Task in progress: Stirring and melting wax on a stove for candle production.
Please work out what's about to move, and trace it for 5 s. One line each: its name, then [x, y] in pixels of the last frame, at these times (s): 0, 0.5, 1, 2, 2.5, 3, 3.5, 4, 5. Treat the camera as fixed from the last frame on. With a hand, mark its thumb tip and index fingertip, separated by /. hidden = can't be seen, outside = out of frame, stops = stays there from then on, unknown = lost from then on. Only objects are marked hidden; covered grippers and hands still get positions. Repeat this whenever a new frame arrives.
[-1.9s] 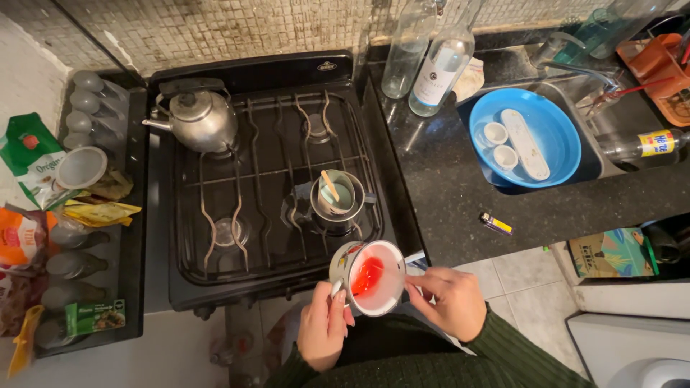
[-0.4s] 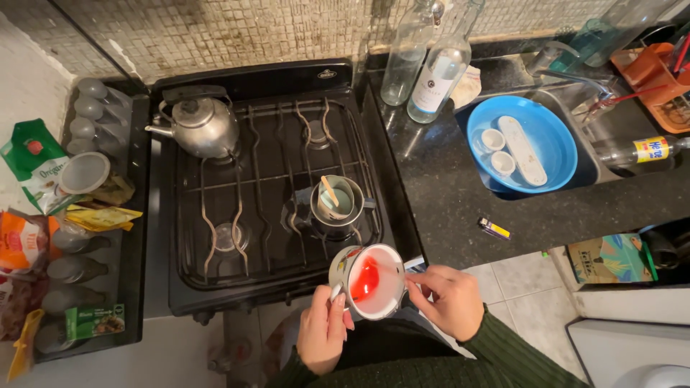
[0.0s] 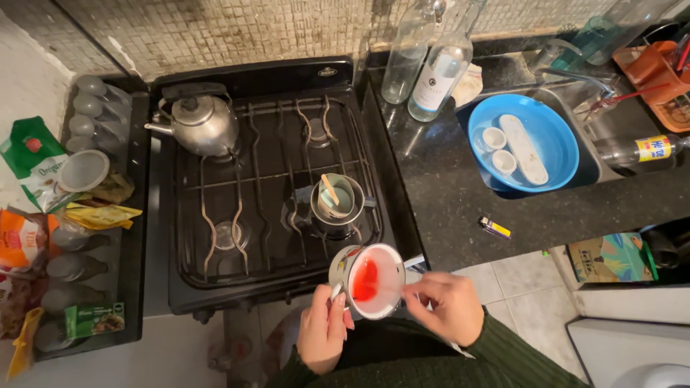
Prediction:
white enamel mug: [369, 280] [369, 280] [369, 280] [368, 280] [354, 272] [350, 269] [355, 273] stops
red-stained wooden stir stick: [386, 289] [384, 294] [384, 297] [387, 280] [372, 274] [368, 270] [371, 268] [368, 277] [370, 287]
left hand: [342, 302]/[343, 303] [342, 302]/[344, 305] [341, 301]/[343, 304] [340, 299]/[343, 301] [328, 290]/[332, 291] [323, 286]/[328, 290] [325, 287]/[329, 292] [329, 289]/[328, 290] [334, 289]/[331, 289]
right hand: [409, 296]/[407, 291] [408, 299]/[406, 295] [408, 302]/[405, 298] [408, 292]/[406, 288] [391, 288]/[388, 281] [383, 284]/[380, 276] [385, 282]/[383, 276] [386, 288]/[385, 283] [387, 288]/[390, 287]

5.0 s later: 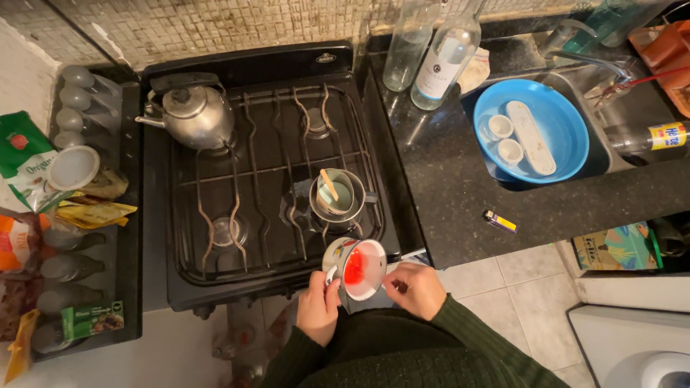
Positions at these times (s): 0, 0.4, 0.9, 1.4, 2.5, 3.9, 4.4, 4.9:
red-stained wooden stir stick: [371, 282] [373, 267] [370, 284] [374, 266] [374, 265] [374, 266] [370, 283] [372, 269]

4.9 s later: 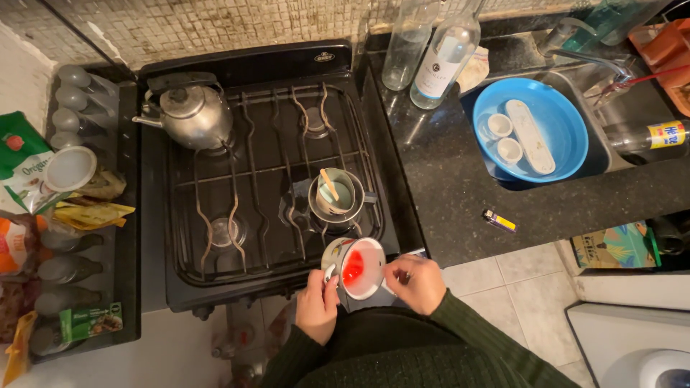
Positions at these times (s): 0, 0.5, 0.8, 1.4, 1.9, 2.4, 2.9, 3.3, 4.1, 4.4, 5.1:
red-stained wooden stir stick: [371, 268] [372, 271] [372, 265] [367, 284] [371, 265] [369, 279] [373, 265] [368, 266] stops
plain wooden stir stick: [330, 184] [330, 184] [330, 184] [330, 184] [330, 184] [330, 184] [330, 184] [327, 186] [330, 190] [336, 190] [340, 199]
right hand: [390, 280]/[389, 277] [390, 278]/[391, 277] [390, 275]/[391, 273] [388, 289]/[388, 288] [390, 276]/[388, 272] [389, 284]/[388, 281] [385, 212]/[381, 208] [323, 167]/[317, 163] [331, 172]/[329, 170] [342, 170]/[340, 170] [384, 251]/[393, 237]

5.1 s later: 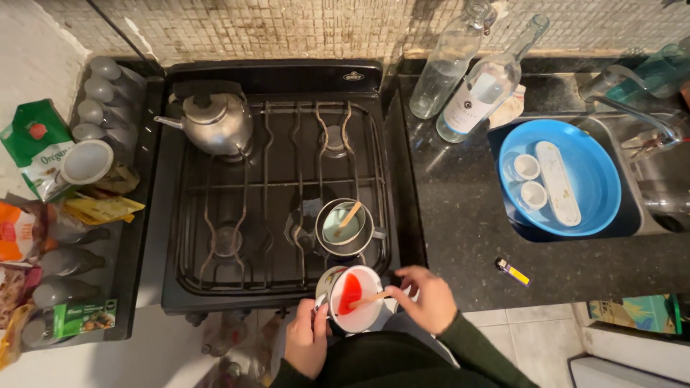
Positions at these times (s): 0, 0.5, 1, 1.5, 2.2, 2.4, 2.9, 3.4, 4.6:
red-stained wooden stir stick: [370, 300] [371, 292] [369, 306] [368, 309] [368, 314] [372, 305] [370, 318] [375, 302] [371, 312]
right hand: [389, 290]/[400, 275] [391, 304]/[391, 300] [389, 320]/[387, 316] [387, 323]/[387, 320] [388, 325]/[387, 321] [392, 320]/[391, 316] [391, 327]/[390, 325] [392, 320]/[391, 317] [391, 323]/[390, 320]

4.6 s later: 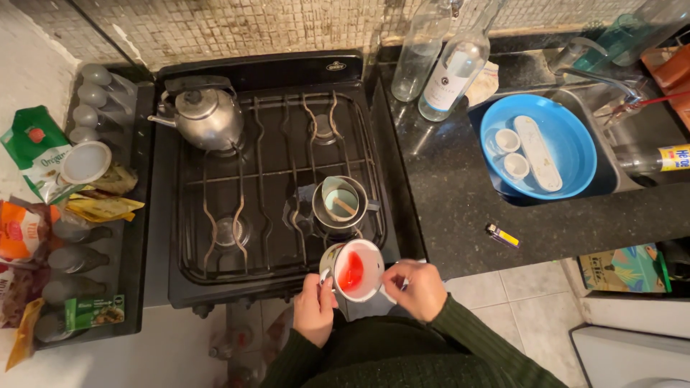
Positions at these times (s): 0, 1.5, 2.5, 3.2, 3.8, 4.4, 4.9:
right hand: [388, 287]/[387, 284] [390, 288]/[389, 285] [388, 293]/[386, 290] [388, 291]/[386, 287] [387, 293]/[385, 290] [386, 281]/[387, 278] [377, 277]/[378, 273]

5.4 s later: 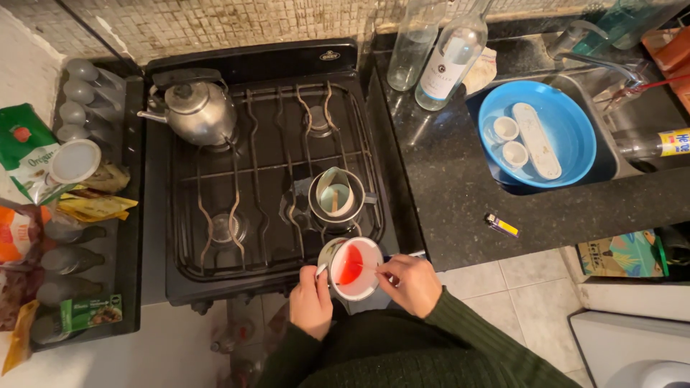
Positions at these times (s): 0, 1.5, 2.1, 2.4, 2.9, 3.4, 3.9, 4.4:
white enamel mug: [353, 267] [403, 269] [358, 293] [313, 291] [250, 252] [250, 245] [247, 245] [249, 251]
red-stained wooden stir stick: [365, 267] [425, 265] [385, 292] [336, 289] [276, 249] [275, 244] [272, 244] [276, 249]
left hand: [324, 278]/[320, 273] [376, 288]/[372, 284] [338, 327]/[336, 322] [291, 328]/[290, 326] [220, 288]/[228, 289] [220, 281]/[225, 282] [217, 279]/[223, 280] [218, 286]/[225, 286]
right hand: [381, 276]/[381, 271] [444, 281]/[444, 279] [410, 296]/[403, 288] [388, 289]/[380, 278] [360, 261]/[376, 267] [344, 229]/[344, 220] [395, 203]/[392, 194] [392, 220]/[395, 197]

